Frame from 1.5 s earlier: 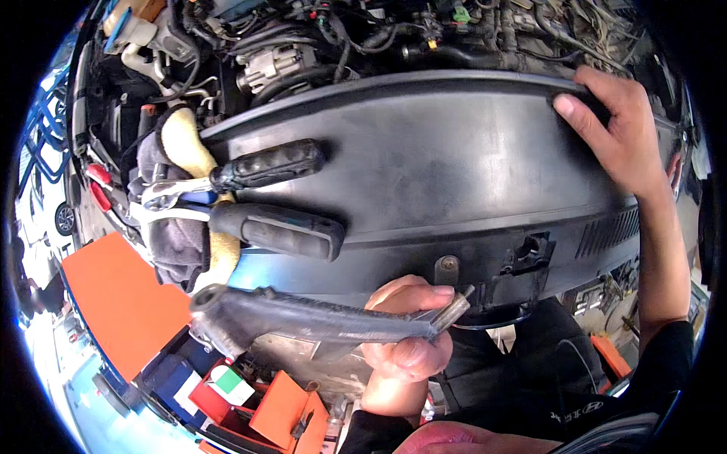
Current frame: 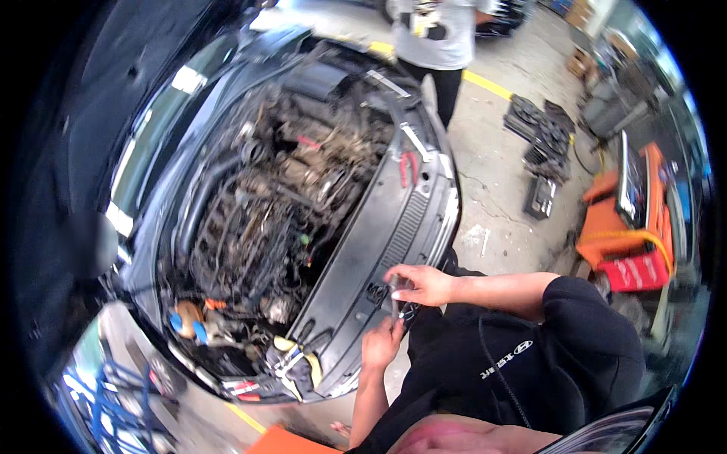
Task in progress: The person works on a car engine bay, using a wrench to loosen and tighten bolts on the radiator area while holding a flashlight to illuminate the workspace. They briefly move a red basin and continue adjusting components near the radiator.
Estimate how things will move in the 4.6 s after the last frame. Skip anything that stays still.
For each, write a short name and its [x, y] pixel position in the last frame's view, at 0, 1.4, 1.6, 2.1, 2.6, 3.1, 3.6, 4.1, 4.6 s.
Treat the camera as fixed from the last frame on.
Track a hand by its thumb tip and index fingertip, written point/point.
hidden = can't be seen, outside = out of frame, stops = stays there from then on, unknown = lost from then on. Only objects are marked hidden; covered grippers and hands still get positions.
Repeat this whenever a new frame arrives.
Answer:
silver L-shaped socket wrench: [395, 304] [523, 268] [539, 256] [557, 181] [568, 107] [566, 56] [564, 34] [577, 27] [598, 36]
left hand: [401, 321]/[392, 328] [512, 262]/[506, 258] [532, 244]/[527, 247] [541, 168]/[542, 174] [555, 96]/[554, 100] [553, 51]/[554, 52] [555, 30]/[555, 31] [567, 22]/[567, 23] [592, 32]/[592, 31]
right hand: [397, 298]/[387, 280] [531, 285]/[530, 252] [544, 268]/[542, 240] [562, 180]/[564, 171] [572, 105]/[575, 102] [569, 54]/[569, 50] [565, 31]/[568, 32] [579, 24]/[581, 24] [598, 33]/[600, 35]

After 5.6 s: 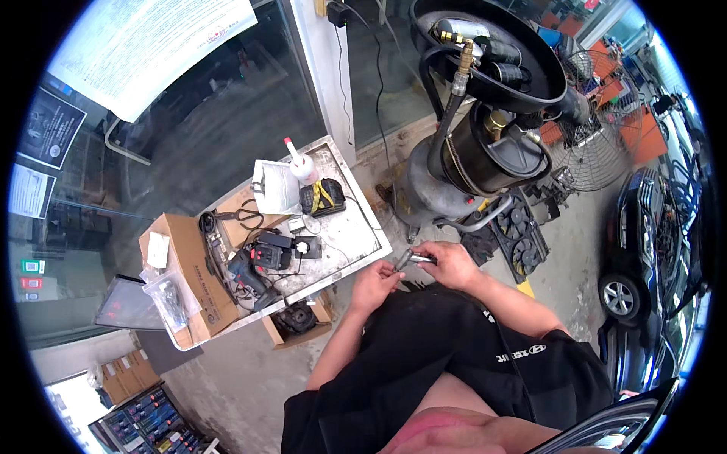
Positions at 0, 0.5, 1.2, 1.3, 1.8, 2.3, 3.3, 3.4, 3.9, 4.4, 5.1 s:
silver L-shaped socket wrench: [417, 259] [421, 259] [460, 270] [492, 279] [565, 305] [600, 293] [640, 235] [641, 227] [649, 186] [649, 167] [646, 166]
left hand: [402, 273]/[394, 272] [407, 278]/[395, 271] [431, 283]/[429, 276] [465, 286]/[463, 277] [554, 290]/[552, 289] [595, 279]/[590, 283] [638, 225]/[636, 229] [641, 222]/[637, 225] [646, 179]/[644, 180] [649, 160]/[649, 162] [645, 160]/[645, 161]
right hand: [421, 266]/[414, 249] [426, 266]/[421, 252] [465, 283]/[462, 267] [497, 288]/[498, 271] [569, 309]/[574, 301] [604, 294]/[607, 291] [642, 237]/[643, 231] [643, 229]/[643, 223] [653, 194]/[653, 194] [663, 187]/[663, 187] [666, 191]/[668, 201]

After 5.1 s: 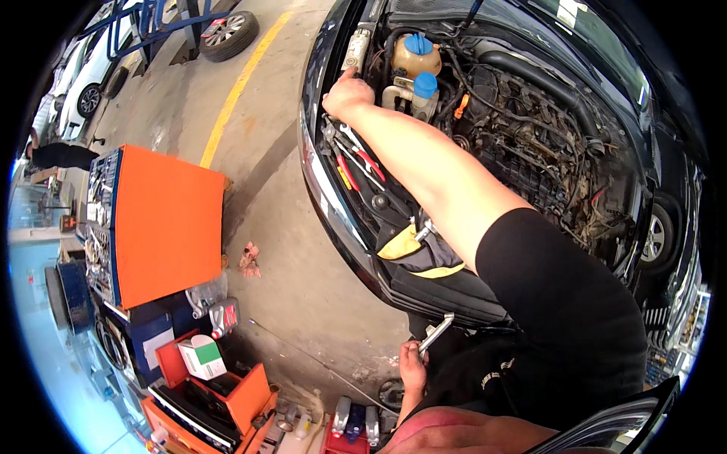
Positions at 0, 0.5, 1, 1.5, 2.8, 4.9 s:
silver L-shaped socket wrench: [434, 335] [438, 320] [480, 307] [506, 290] [520, 300] [516, 307]
tube-shaped LED work light with black tape: [354, 60] [435, 76] [575, 235] [554, 235] [540, 225] [522, 226]
left hand: [413, 343]/[420, 344] [411, 324]/[418, 328] [461, 305]/[461, 310] [489, 290]/[490, 293] [504, 302]/[504, 301] [503, 308]/[491, 308]
right hand: [333, 99]/[361, 69] [400, 108]/[406, 95] [575, 258]/[578, 234] [561, 252]/[558, 234] [568, 249]/[558, 230] [535, 237]/[535, 218]

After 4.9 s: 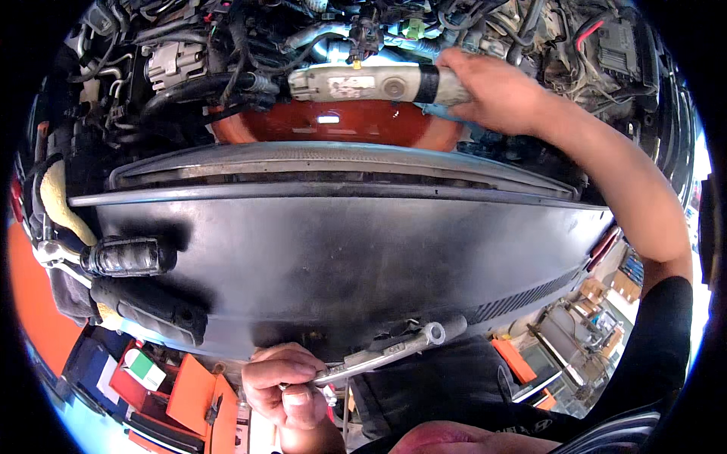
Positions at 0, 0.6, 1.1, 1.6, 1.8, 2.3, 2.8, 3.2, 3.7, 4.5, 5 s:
silver L-shaped socket wrench: [375, 359] [381, 365] [391, 351] [387, 352] [383, 351] [368, 349] [366, 353] [363, 358] [372, 350] [378, 340] [365, 349]
tube-shaped LED work light with black tape: [386, 84] [362, 89] [367, 95] [361, 90] [359, 93] [360, 92] [377, 110] [422, 87] [408, 70] [408, 75] [416, 87]
left hand: [298, 399]/[291, 368] [319, 402]/[303, 375] [341, 389]/[312, 378] [330, 396]/[309, 381] [329, 394]/[307, 381] [305, 397]/[292, 372] [311, 391]/[293, 371] [302, 395]/[288, 376] [314, 391]/[294, 372] [332, 381]/[315, 363] [304, 393]/[293, 370]
right hand: [457, 109]/[446, 66] [423, 112]/[415, 75] [433, 111]/[419, 75] [425, 110]/[414, 75] [420, 119]/[416, 83] [431, 125]/[412, 90] [445, 131]/[423, 102] [467, 116]/[459, 80] [459, 97]/[458, 66] [464, 99]/[465, 62] [473, 118]/[477, 83]

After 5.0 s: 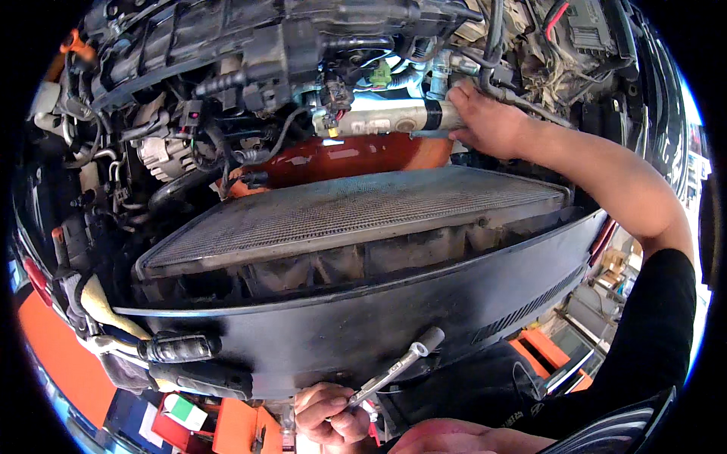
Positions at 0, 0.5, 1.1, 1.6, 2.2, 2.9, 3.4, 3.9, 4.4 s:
silver L-shaped socket wrench: [386, 376] [385, 371] [390, 367] [388, 374] [383, 358] [435, 362] [421, 414] [469, 122] [308, 85]
tube-shaped LED work light with black tape: [398, 117] [457, 136] [367, 119] [323, 109] [388, 123] [326, 423] [300, 453] [266, 372] [166, 397]
left hand: [339, 420]/[328, 402] [343, 412]/[330, 395] [352, 406]/[339, 391] [342, 419]/[327, 399] [337, 397]/[331, 381] outside/[367, 352] outside/[346, 375] [350, 429]/[294, 386] [246, 453]/[165, 389]
right hand: [458, 136]/[455, 100] [532, 150]/[522, 107] [469, 168]/[454, 98] [382, 145]/[357, 85] [506, 152]/[441, 94] [461, 432]/[407, 441] [509, 386]/[476, 356] [691, 200]/[614, 82] [351, 86]/[350, 72]

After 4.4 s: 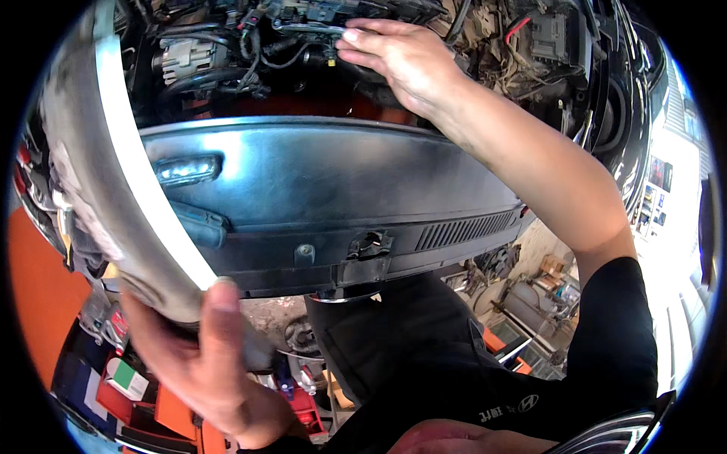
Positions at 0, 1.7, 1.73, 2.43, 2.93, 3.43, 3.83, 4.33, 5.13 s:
tube-shaped LED work light with black tape: [142, 221] [34, 274] [36, 275] [35, 194] [149, 47] [217, 81] [220, 94] [226, 96] [212, 101]
right hand: [349, 34]/[347, 29] [312, 36]/[308, 39] [310, 36]/[308, 38] [302, 50]/[312, 49] [312, 36]/[313, 43] [332, 27]/[329, 30] [319, 39]/[318, 35] [298, 45]/[299, 46] [286, 40]/[296, 41]

